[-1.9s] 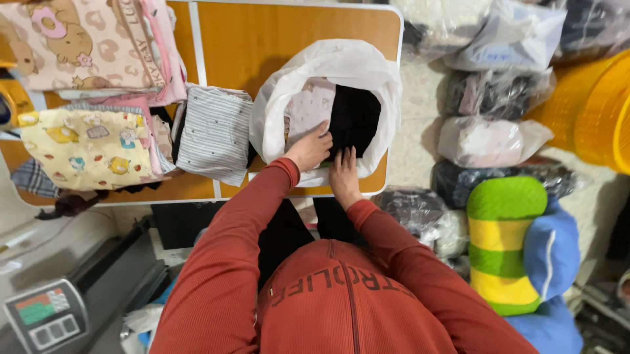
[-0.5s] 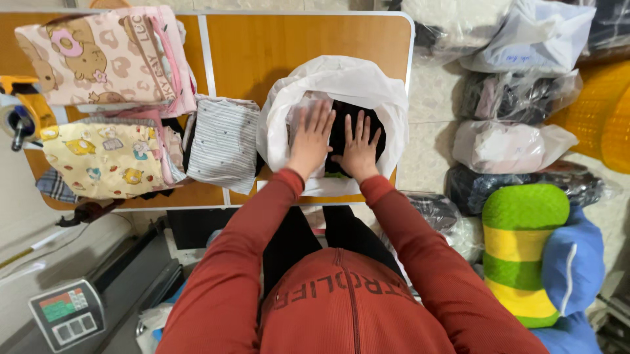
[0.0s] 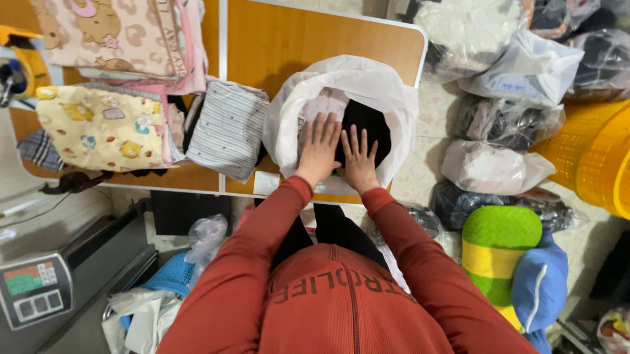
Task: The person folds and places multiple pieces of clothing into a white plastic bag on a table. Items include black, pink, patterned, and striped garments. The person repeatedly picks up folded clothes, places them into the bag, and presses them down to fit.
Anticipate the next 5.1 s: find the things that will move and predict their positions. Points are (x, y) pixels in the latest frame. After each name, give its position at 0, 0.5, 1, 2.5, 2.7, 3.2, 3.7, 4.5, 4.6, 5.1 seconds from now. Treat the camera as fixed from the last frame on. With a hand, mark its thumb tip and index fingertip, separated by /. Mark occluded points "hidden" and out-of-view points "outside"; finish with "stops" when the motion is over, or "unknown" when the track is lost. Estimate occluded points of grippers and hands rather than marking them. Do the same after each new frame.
grey striped folded garment: (227, 129) (227, 129) (218, 144) (235, 145) (226, 151) (230, 149) (206, 154) (347, 132) stops
left hand: (338, 164)/(338, 123) (282, 204)/(262, 177) (211, 177)/(194, 157) (218, 170)/(201, 163) (219, 175)/(202, 166) (218, 172)/(203, 162) (192, 176)/(176, 166) (356, 125)/(361, 101) (366, 119)/(371, 98) (358, 103)/(375, 101)
right hand: (335, 166)/(345, 131) (294, 189)/(302, 157) (223, 161)/(215, 146) (223, 121)/(221, 119) (216, 130)/(203, 124) (217, 126)/(217, 127) (220, 134)/(209, 131) (352, 156)/(359, 146) (353, 156)/(363, 148) (385, 128)/(401, 130)

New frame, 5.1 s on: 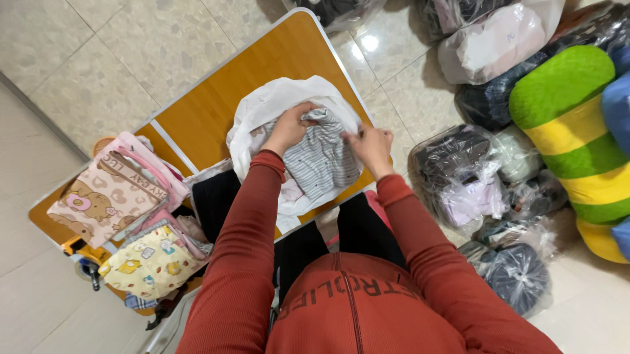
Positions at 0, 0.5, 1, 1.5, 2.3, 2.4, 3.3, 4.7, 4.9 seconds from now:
grey striped folded garment: (321, 155) (331, 148) (324, 131) (333, 134) (331, 123) (333, 125) (331, 136) stops
white plastic bag: (297, 146) (296, 138) (295, 130) (299, 134) (293, 142) stops
left hand: (307, 125)/(320, 112) (319, 110)/(314, 94) (342, 156)/(344, 118) (340, 133)/(339, 99) (320, 161)/(318, 140) (320, 158)/(317, 137) (285, 159)/(266, 132) (261, 242)/(235, 232) (243, 254)/(228, 245)
right hand: (343, 131)/(362, 119) (358, 122)/(368, 122) (362, 141)/(368, 112) (341, 81)/(343, 71) (324, 168)/(312, 149) (324, 170)/(314, 148) (313, 167)/(295, 140) (259, 243)/(237, 224) (248, 235)/(231, 221)

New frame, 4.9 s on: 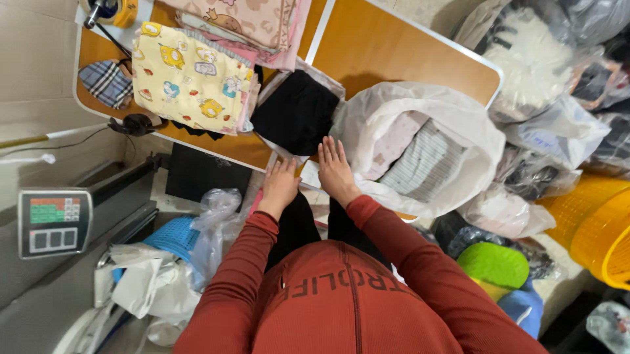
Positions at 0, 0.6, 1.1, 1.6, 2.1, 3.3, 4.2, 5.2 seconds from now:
black folded garment: (296, 112) (296, 112) (306, 104) (302, 89) (349, 156) (417, 143) (415, 147) (426, 150)
white plastic bag: (417, 148) (417, 148) (417, 148) (417, 148) (417, 148) (417, 148) (415, 131) (438, 129)
left hand: (300, 179)/(293, 157) (276, 114)/(288, 97) (280, 107)/(292, 98) (278, 95)/(287, 82) (343, 162)/(353, 147) (406, 174)/(434, 157) (447, 167)/(465, 160) (439, 156)/(457, 139)
right hand: (323, 169)/(323, 144) (299, 133)/(302, 108) (310, 126)/(308, 111) (310, 108)/(310, 97) (388, 175)/(385, 161) (443, 179)/(452, 159) (503, 176)/(494, 177) (509, 169)/(519, 159)

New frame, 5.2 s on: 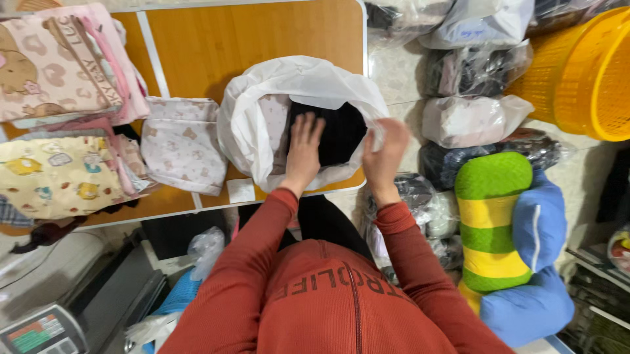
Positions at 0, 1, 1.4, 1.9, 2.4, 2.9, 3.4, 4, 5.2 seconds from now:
pale pink bear-print folded garment: (184, 145) (184, 145) (184, 145) (186, 167) (171, 155) (186, 171) (167, 179) (171, 197) (319, 124)
left hand: (319, 147)/(322, 123) (282, 137)/(282, 122) (213, 200)/(207, 189) (187, 205)/(165, 214) (154, 182)/(124, 178) (163, 130)/(168, 110) (133, 171)/(133, 170) (114, 238)/(108, 225) (306, 116)/(285, 77)
right hand: (367, 137)/(367, 125) (306, 161)/(299, 116) (271, 195)/(265, 165) (201, 185)/(187, 160) (185, 143)/(181, 126) (189, 148)/(187, 146) (176, 163)/(172, 158) (180, 214)/(158, 203) (355, 108)/(378, 88)

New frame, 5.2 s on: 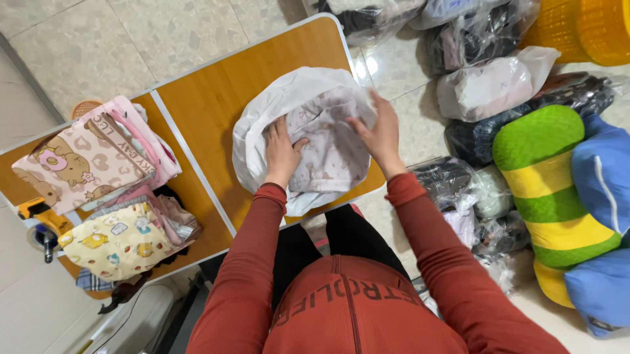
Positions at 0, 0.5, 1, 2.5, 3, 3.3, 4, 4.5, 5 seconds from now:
pale pink bear-print folded garment: (328, 142) (338, 139) (344, 132) (336, 162) stops
white plastic bag: (305, 138) (317, 137) (323, 123) (312, 143) (307, 145) (312, 142) stops
left hand: (309, 139)/(281, 110) (349, 160)/(363, 124) (369, 127)/(372, 106) (284, 160)/(266, 147) (240, 176)/(217, 167) (294, 160)/(292, 146) (291, 177)/(291, 126) (295, 148)/(282, 129) (275, 173)/(257, 149)
right hand: (352, 121)/(370, 95) (391, 115)/(393, 119) (386, 107)/(413, 87) (306, 173)/(303, 137) (304, 172)/(298, 142) (305, 162)/(295, 126) (308, 163)/(299, 123) (315, 184)/(300, 138) (307, 156)/(311, 123)

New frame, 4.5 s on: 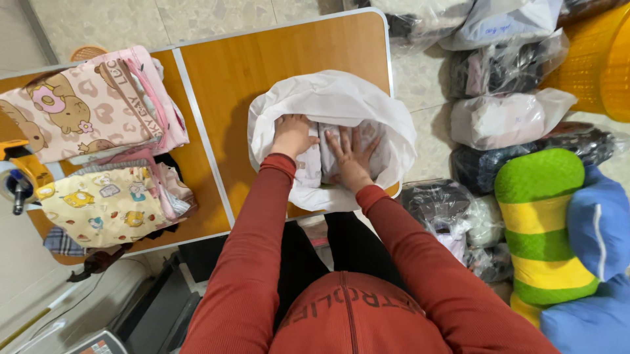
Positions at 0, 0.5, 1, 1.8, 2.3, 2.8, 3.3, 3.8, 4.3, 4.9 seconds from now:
white plastic bag: (332, 139) (332, 139) (327, 154) (332, 189) stops
small white paper slip: (285, 212) (285, 212) (285, 212) (285, 212) (285, 212) (298, 217) (271, 216) (271, 211) (271, 207) (218, 239)
left hand: (317, 140)/(306, 118) (298, 161)/(286, 132) (286, 179)/(256, 177) (255, 205)/(244, 197) (268, 239)/(258, 232) (302, 242)/(304, 229) (292, 236)/(281, 221) (261, 226)/(249, 228) (254, 224)/(256, 224) (189, 269)/(188, 261)
right hand: (332, 180)/(327, 129) (333, 149)/(344, 115) (377, 179)/(383, 166) (387, 201)/(395, 180) (336, 234)/(329, 217) (339, 243)/(326, 230) (353, 254)/(341, 243) (294, 249)/(271, 240) (275, 235)/(253, 217) (199, 254)/(197, 248)

